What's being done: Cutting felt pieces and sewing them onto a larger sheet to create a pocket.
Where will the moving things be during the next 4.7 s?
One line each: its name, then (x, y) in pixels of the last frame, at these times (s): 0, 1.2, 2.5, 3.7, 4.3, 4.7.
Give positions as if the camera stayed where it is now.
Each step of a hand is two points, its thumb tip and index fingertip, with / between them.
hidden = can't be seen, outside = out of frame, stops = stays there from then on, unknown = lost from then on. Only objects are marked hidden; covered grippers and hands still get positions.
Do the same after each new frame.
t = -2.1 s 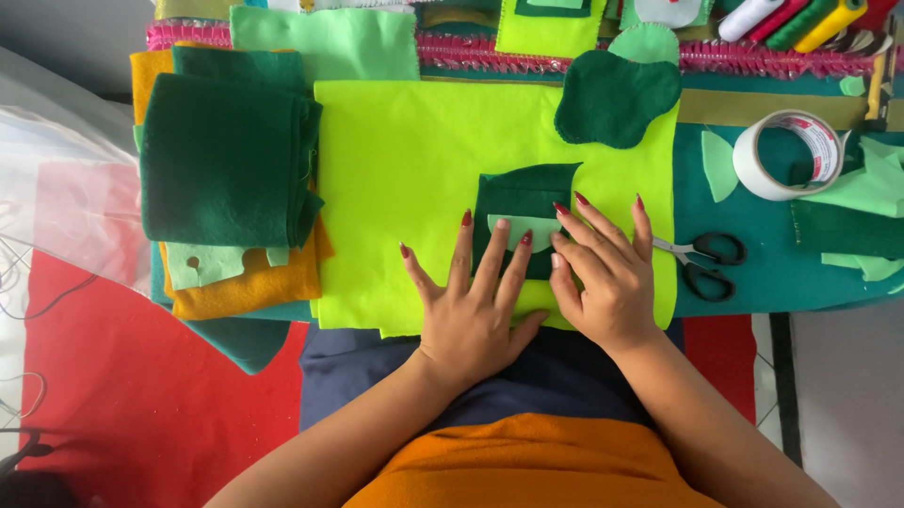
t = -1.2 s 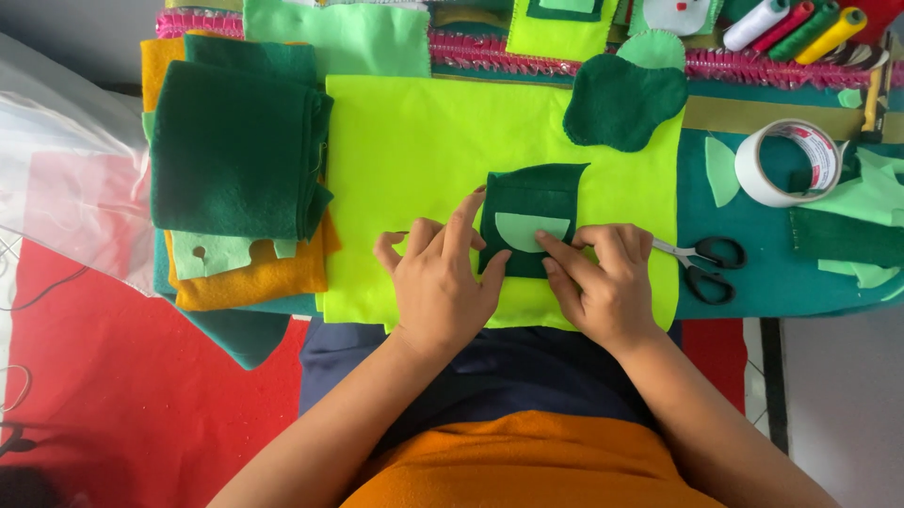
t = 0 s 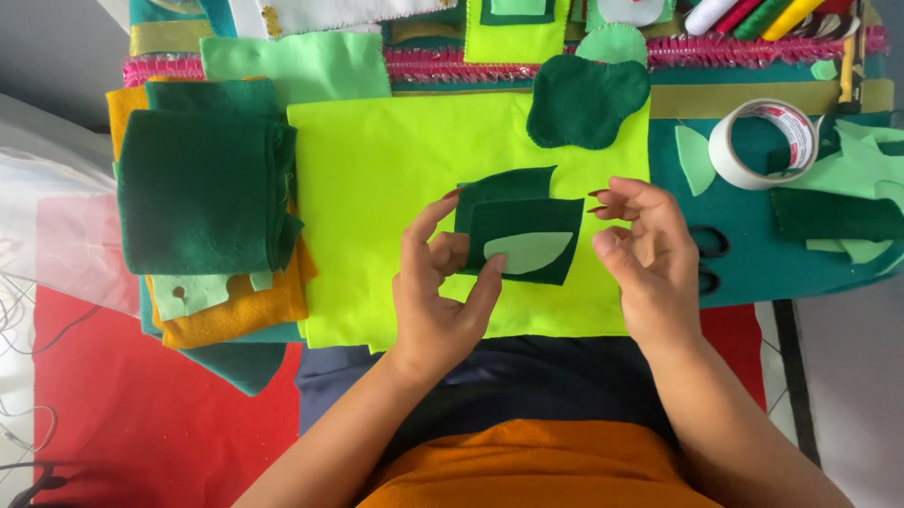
light green felt semicircle: (528, 251) (525, 256) (521, 251) (499, 232) stops
small dark green felt rectangle: (523, 240) (529, 243) (513, 243) (496, 211) stops
left hand: (487, 263)/(442, 200) (502, 265)/(451, 227) (500, 253)/(468, 285) (491, 258)/(471, 243) stops
right hand: (595, 229)/(610, 181) (560, 252)/(564, 255) (548, 215)/(547, 215) (671, 128)/(681, 123) (711, 100)/(712, 103) (724, 95)/(718, 97)

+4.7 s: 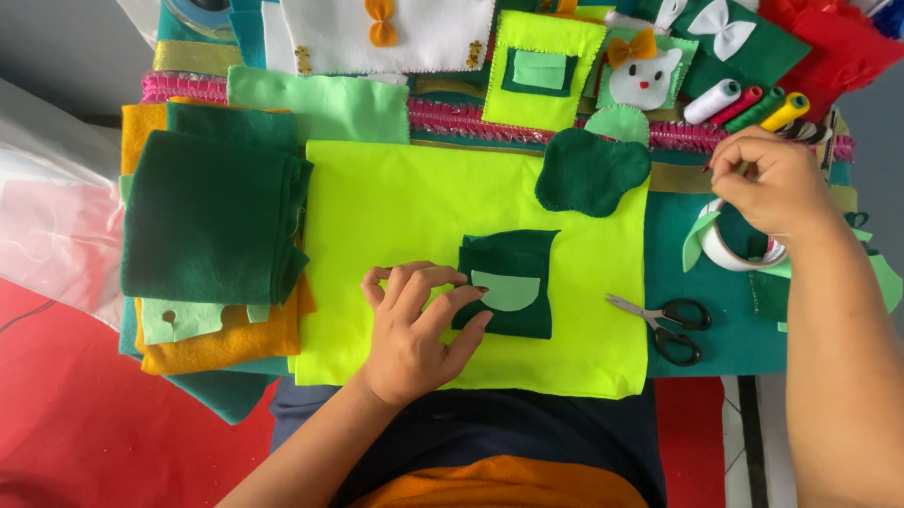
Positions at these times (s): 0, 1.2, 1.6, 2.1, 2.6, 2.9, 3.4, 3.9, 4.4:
sewing needle: hidden (613, 323) (573, 283) (568, 283) (588, 331) (591, 324) (577, 312) stops
left hand: (487, 306)/(479, 295) (617, 320)/(614, 320) (574, 279)/(577, 280) (554, 267)/(554, 273) (575, 340)/(572, 376) (580, 336)/(583, 373) (566, 331)/(566, 374) stops
right hand: (717, 178)/(712, 179) (628, 295)/(622, 295) (610, 287)/(609, 285) (582, 290)/(588, 292) (603, 320)/(596, 303) (606, 311)/(604, 306) (613, 307)/(600, 285) (602, 307)/(595, 299) (616, 294)/(615, 294)

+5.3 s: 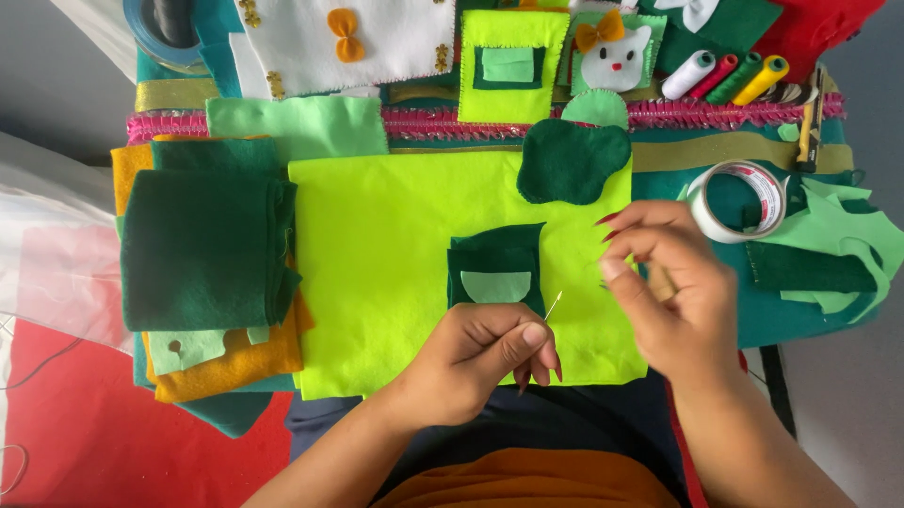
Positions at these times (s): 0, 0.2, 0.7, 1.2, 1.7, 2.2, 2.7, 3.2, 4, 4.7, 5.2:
sewing needle: (552, 306) (534, 292) (537, 286) (524, 289) (533, 298) (543, 302) (556, 298) (563, 316) stops
green thread spool: (734, 79) (734, 79) (734, 79) (757, 101) (599, 269) (595, 241) (587, 199) (615, 210) stops
left hand: (541, 329)/(551, 368) (523, 317)/(539, 354) (536, 310)/(561, 313) (528, 304)/(550, 316) (535, 317)/(558, 328) (546, 322)/(559, 318) (562, 323)/(557, 311) (562, 335)/(558, 336) (557, 339)/(557, 340) stops
right hand: (609, 259)/(609, 259) (781, 187)/(780, 176) (770, 69)/(799, 43) (731, 123)/(782, 107) (656, 269)/(660, 262) (578, 251)/(579, 258) (588, 283)/(583, 291) (582, 322)/(582, 319) (572, 324)/(582, 340) stops

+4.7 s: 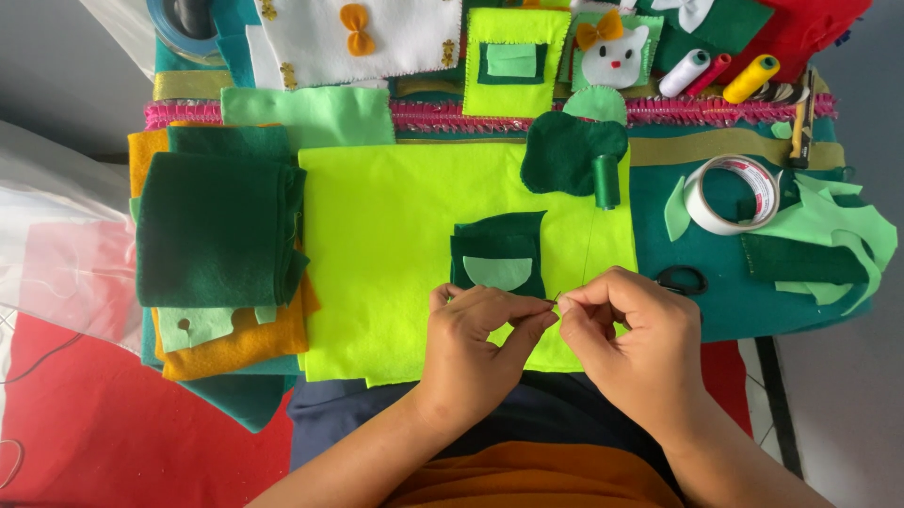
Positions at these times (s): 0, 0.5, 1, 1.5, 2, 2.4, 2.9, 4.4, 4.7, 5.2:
sewing needle: (555, 299) (554, 299) (552, 300) (551, 298) (552, 297) (553, 298) (552, 299) (544, 285) (540, 278) (530, 283)
left hand: (551, 313)/(549, 316) (551, 311)/(548, 316) (548, 310)/(545, 313) (546, 308)/(545, 313) (547, 307)/(547, 312) (549, 307)/(547, 312) (548, 306)/(546, 313) (540, 301)/(538, 294) (538, 296)/(540, 296) (524, 292)/(529, 298)
right hand: (565, 301)/(576, 318) (565, 300)/(573, 314) (560, 304)/(572, 321) (560, 304)/(573, 323) (564, 303)/(577, 322) (566, 302)/(576, 322) (564, 300)/(573, 317) (559, 285)/(560, 287) (548, 282)/(545, 288) (548, 293)/(546, 284)

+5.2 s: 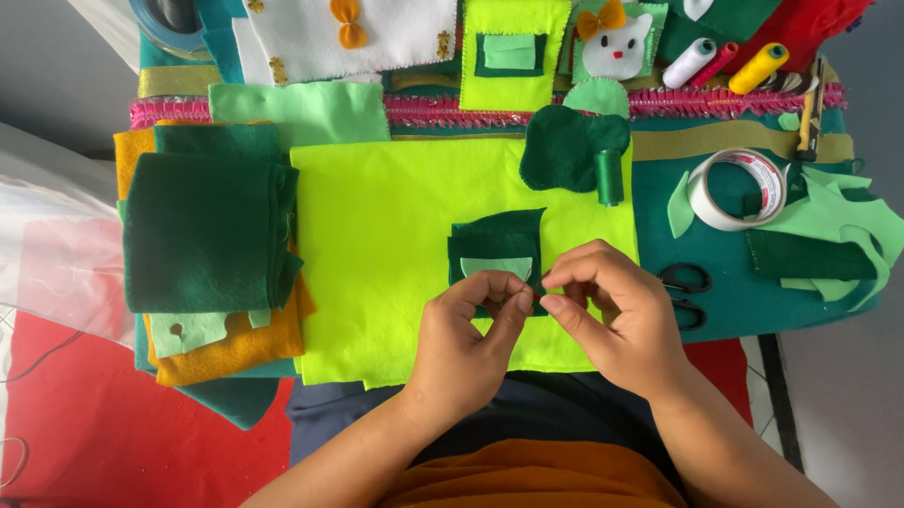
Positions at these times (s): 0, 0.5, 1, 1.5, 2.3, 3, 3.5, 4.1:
sewing needle: (528, 284) (544, 295) (545, 298) hidden hidden hidden hidden (525, 279)
green thread spool: (609, 178) (609, 178) (609, 178) (609, 178) (609, 178) (609, 178) (609, 178) (596, 191)
left hand: (522, 293)/(527, 299) (535, 301)/(537, 300) (550, 312)/(546, 310) (544, 312)/(547, 309) (544, 310)/(547, 309) (545, 311)/(549, 310) (528, 305)/(539, 306) (503, 284)/(510, 294)
right hand: (546, 294)/(545, 285) (566, 284)/(564, 295) (555, 302)/(562, 295) (559, 306)/(560, 319) (554, 304)/(551, 307) (553, 299)/(544, 298) (545, 299)/(534, 295) (594, 231)/(590, 230)

